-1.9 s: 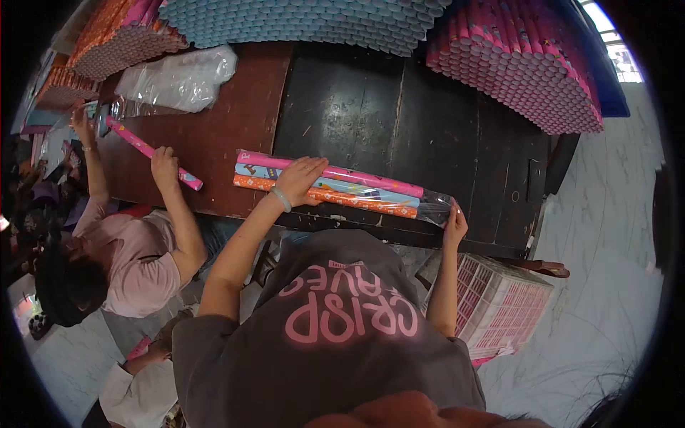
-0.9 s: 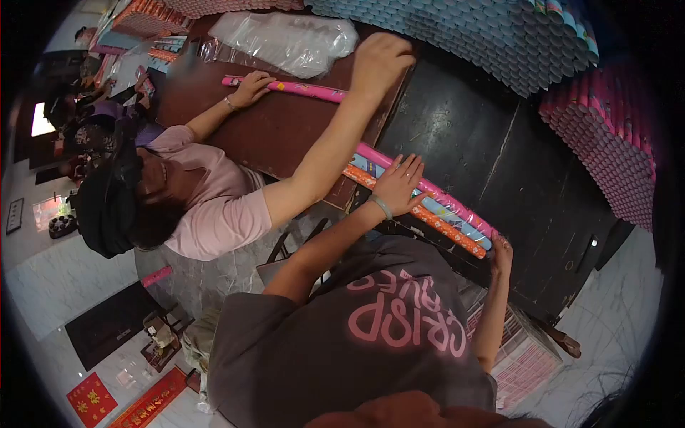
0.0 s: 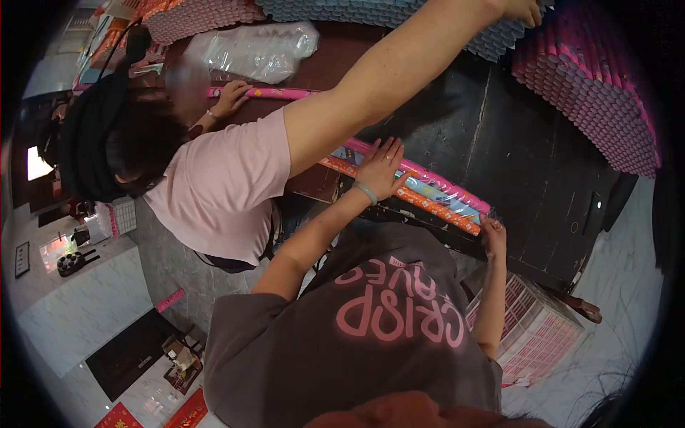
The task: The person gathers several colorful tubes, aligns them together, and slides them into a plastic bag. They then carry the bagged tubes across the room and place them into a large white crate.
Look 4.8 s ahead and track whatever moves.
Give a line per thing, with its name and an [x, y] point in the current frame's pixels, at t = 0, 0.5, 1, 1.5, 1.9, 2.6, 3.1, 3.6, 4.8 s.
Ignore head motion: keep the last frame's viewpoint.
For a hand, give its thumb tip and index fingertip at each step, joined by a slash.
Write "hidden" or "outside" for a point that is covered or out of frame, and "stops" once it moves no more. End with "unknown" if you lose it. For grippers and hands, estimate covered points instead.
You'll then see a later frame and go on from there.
bagged bundle of three colorful tubes: [407, 182] [408, 186] [399, 179] [419, 209] [420, 212] [428, 217] [410, 198] [417, 240] [416, 397]
left hand: [408, 175]/[400, 147] [407, 174]/[400, 147] [407, 176]/[403, 148] [432, 211]/[435, 181] [433, 210]/[437, 181] [431, 209]/[438, 183] [457, 293]/[474, 275] [411, 237]/[417, 232] [452, 406]/[457, 402]
right hand: [482, 215]/[482, 225] [475, 234]/[475, 237] [467, 238]/[466, 246] [496, 273]/[491, 271] [515, 293]/[512, 293] [465, 280]/[460, 278] [452, 285]/[454, 286] [428, 323]/[429, 319] [369, 393]/[376, 391]

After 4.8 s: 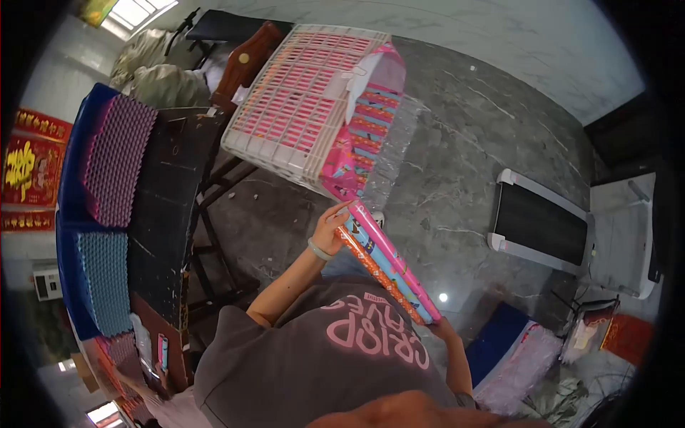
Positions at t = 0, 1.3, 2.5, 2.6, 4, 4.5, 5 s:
bagged bundle of three colorful tubes: [387, 265] [390, 108] hidden hidden hidden hidden hidden
left hand: [344, 213]/[352, 201] [353, 96]/[354, 97] [393, 99]/[383, 99] [420, 120]/[405, 117] [205, 347]/[203, 347] [150, 357]/[147, 359] [166, 364]/[157, 355]
right hand: [421, 324]/[424, 312] [427, 125]/[430, 129] [494, 198]/[494, 200] [492, 236]/[492, 240] [204, 282]/[205, 282] [174, 313]/[175, 313] [154, 336]/[145, 334]

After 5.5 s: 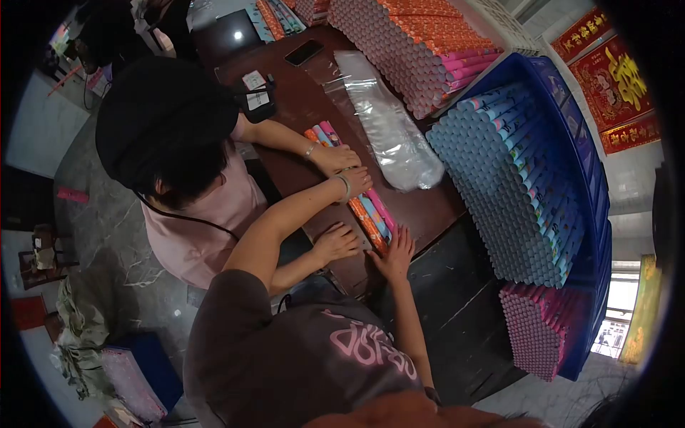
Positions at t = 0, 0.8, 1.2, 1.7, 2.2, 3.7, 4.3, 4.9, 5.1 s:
bundle of pink, blue and orange tubes: [354, 186] [381, 260] [384, 271] [382, 273] [381, 274] [378, 276] [394, 295] [413, 324] [411, 324]
clear plastic bag: hidden hidden [358, 179] [358, 179] [358, 179] [358, 179] [358, 179] [415, 278] [401, 264]
left hand: [355, 193]/[368, 182] [374, 280]/[399, 270] [376, 245]/[385, 241] [371, 246]/[375, 245] [371, 248]/[373, 247] [369, 250]/[372, 248] [387, 272]/[392, 271] [399, 310]/[419, 304] [390, 290]/[416, 285]
right hand: [371, 251]/[397, 225] [397, 323]/[415, 308] [400, 329]/[418, 315] [402, 330]/[419, 316] [401, 331]/[419, 316] [398, 331]/[417, 316] [410, 348]/[427, 335] [421, 369]/[437, 361] [421, 369]/[436, 362]

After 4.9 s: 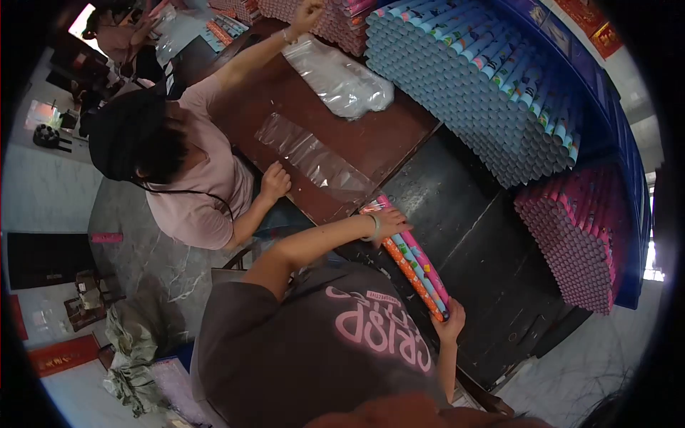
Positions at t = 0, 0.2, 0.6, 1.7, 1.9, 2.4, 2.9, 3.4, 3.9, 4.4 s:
bundle of pink, blue and orange tubes: [408, 256] [407, 256] [378, 226] [378, 225] [377, 225] [379, 228] [392, 239] [389, 245] stops
clear plastic bag: [316, 160] [316, 161] [356, 193] [373, 210] [375, 199] [396, 196] [416, 238] [429, 242] [413, 225] [400, 226]
left hand: [382, 238]/[404, 228] [371, 221]/[395, 207] [398, 276]/[417, 264] [361, 227]/[384, 211] [360, 231]/[386, 212] [364, 230]/[387, 210] [367, 233]/[390, 211] [366, 240]/[391, 212] [376, 222]/[381, 191] unknown
right hand: [434, 312]/[450, 299] [434, 312]/[450, 300] [413, 289]/[427, 270] [414, 288]/[426, 269] [414, 288]/[427, 268] [434, 272]/[441, 271] [480, 342]/[479, 341] [466, 319]/[460, 317] [452, 296]/[450, 294] [450, 293]/[448, 295]

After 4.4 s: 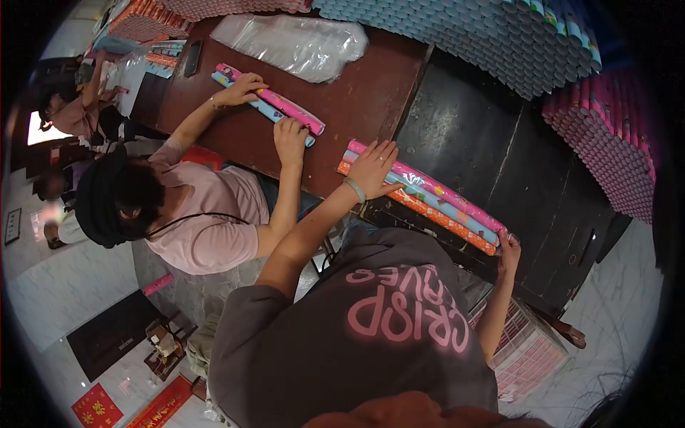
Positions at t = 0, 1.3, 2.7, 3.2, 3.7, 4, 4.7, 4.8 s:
bundle of pink, blue and orange tubes: [422, 198] [429, 202] [432, 205] [430, 210] [442, 231] [438, 229] [425, 269] [429, 285]
clear plastic bag: [428, 201] [433, 204] [440, 209] [439, 218] [449, 243] [443, 238] [425, 275] [428, 291]
right hand: [502, 232]/[500, 235] [502, 236]/[503, 235] [501, 246]/[498, 248] [498, 262]/[497, 263] [488, 295]/[485, 291] [458, 295]/[454, 293] [414, 344]/[415, 337] [411, 355]/[413, 349]

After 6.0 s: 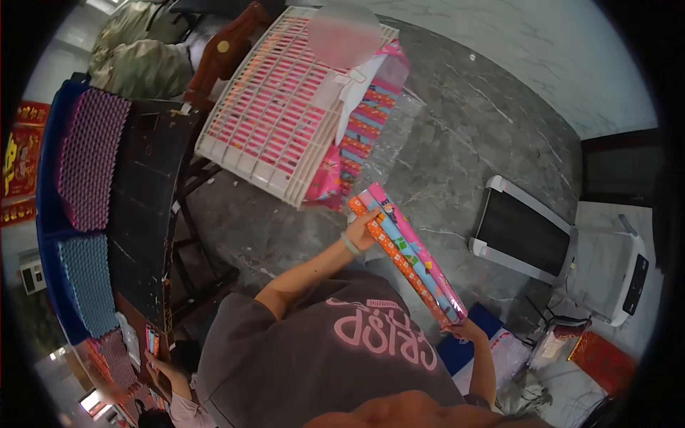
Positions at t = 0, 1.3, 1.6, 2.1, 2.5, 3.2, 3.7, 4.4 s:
bundle of pink, blue and orange tubes: [152, 345] [152, 345] [152, 345] [152, 345] [152, 345] [152, 345] [151, 322] [154, 320]
left hand: [377, 208]/[392, 208] [363, 141]/[356, 141] [373, 147]/[365, 146] [407, 256]/[404, 252] [313, 347]/[313, 347] [188, 353]/[185, 352] [146, 352]/[142, 351] [149, 344]/[145, 339]
right hand: [446, 332]/[446, 329] [404, 111]/[402, 113] [448, 153]/[448, 156] [433, 199]/[431, 205] [385, 226]/[384, 224] [184, 304]/[180, 303] [149, 324]/[132, 321] [149, 325]/[139, 323]

